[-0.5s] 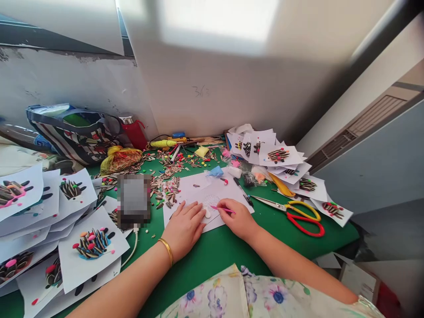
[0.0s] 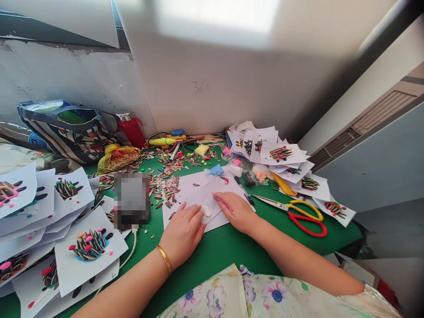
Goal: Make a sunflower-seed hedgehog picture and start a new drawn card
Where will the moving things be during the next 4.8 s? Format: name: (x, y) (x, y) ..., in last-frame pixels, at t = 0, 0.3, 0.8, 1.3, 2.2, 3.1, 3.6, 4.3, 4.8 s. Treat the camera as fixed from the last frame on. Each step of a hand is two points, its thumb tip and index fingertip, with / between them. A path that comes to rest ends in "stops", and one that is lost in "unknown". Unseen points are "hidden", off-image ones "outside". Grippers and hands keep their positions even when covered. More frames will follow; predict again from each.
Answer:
large white paper sheet: (203, 201) (204, 203) (203, 209) (203, 208) (204, 211) stops
left hand: (203, 225)/(206, 215) (203, 223)/(203, 212) (212, 233)/(213, 218) (220, 239)/(213, 218) (217, 233)/(214, 218) (216, 232)/(216, 215) (216, 230)/(214, 209) (175, 187)/(162, 173) (171, 227)/(169, 218)
right hand: (219, 204)/(212, 196) (219, 203)/(210, 193) (221, 197)/(213, 197) (224, 205)/(215, 205) (223, 200)/(216, 197) (221, 205)/(216, 206) (223, 201)/(218, 200) stops

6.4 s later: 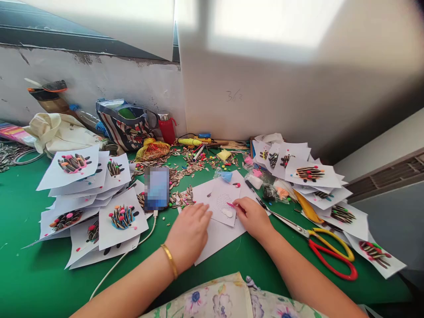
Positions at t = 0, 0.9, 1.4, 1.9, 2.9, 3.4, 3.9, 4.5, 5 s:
left hand: (203, 226)/(213, 213) (233, 237)/(233, 215) (233, 237)/(233, 214) (234, 238)/(232, 215) (222, 221)/(219, 202) (193, 201)/(187, 186) (234, 245)/(232, 220) (231, 245)/(227, 220) (230, 246)/(227, 220)

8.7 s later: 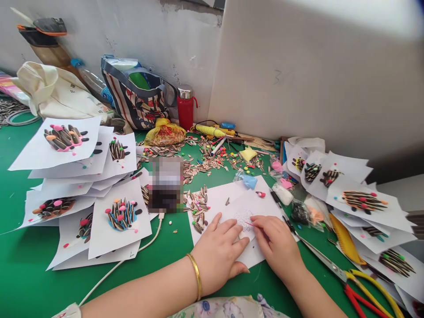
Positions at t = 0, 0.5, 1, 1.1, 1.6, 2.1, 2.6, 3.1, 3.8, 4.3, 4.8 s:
small drawn card with white clay: (240, 217) (244, 219) (248, 222) (247, 222) (245, 225) stops
left hand: (250, 271)/(251, 239) (243, 256)/(242, 236) (245, 258)/(244, 232) (245, 258)/(244, 232) (243, 252)/(242, 227) (211, 208)/(208, 188) (225, 226)/(221, 202) (227, 232)/(222, 206) (220, 224)/(216, 201) (218, 211)/(214, 190) (220, 225)/(217, 202)

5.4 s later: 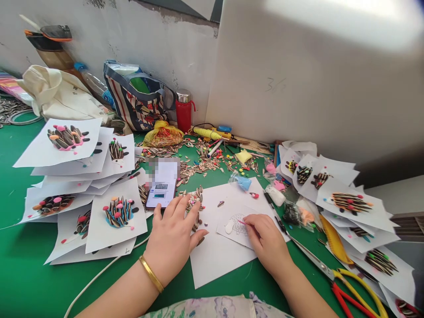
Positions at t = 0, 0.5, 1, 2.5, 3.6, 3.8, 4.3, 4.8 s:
left hand: (201, 227)/(201, 204) (205, 228)/(204, 204) (212, 231)/(210, 206) (196, 224)/(193, 201) (213, 206)/(207, 185) (231, 227)/(227, 202) (239, 251)/(241, 233) (234, 251)/(240, 230)

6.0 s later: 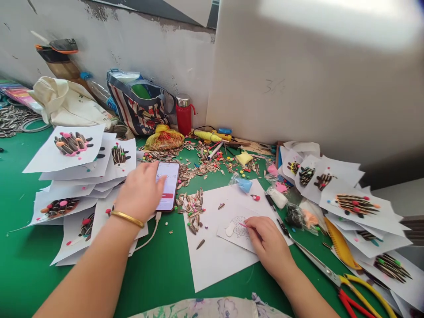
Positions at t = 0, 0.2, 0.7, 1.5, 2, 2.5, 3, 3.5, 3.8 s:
pink clay sculpting tool: (244, 223) (244, 219) (247, 222) (252, 228) (252, 228) (249, 224) (247, 222) (245, 219) (243, 218)
small drawn card with white clay: (239, 228) (239, 228) (239, 228) (239, 228) (239, 228) (239, 228) (239, 228) (255, 237) (252, 233)
left hand: (165, 176)/(159, 162) (150, 171)/(149, 164) (152, 172)/(153, 165) (161, 163)/(166, 162) (161, 163)/(164, 161) (158, 163)/(156, 155) (209, 208)/(215, 196) (250, 260)/(254, 248) (247, 260)/(251, 245)
right hand: (251, 229)/(246, 227) (255, 227)/(247, 220) (192, 197)/(184, 179) (189, 202)/(184, 173) (188, 204)/(183, 173) (180, 195)/(173, 179) (223, 206)/(215, 186) (252, 216)/(245, 213) (252, 219)/(243, 214)

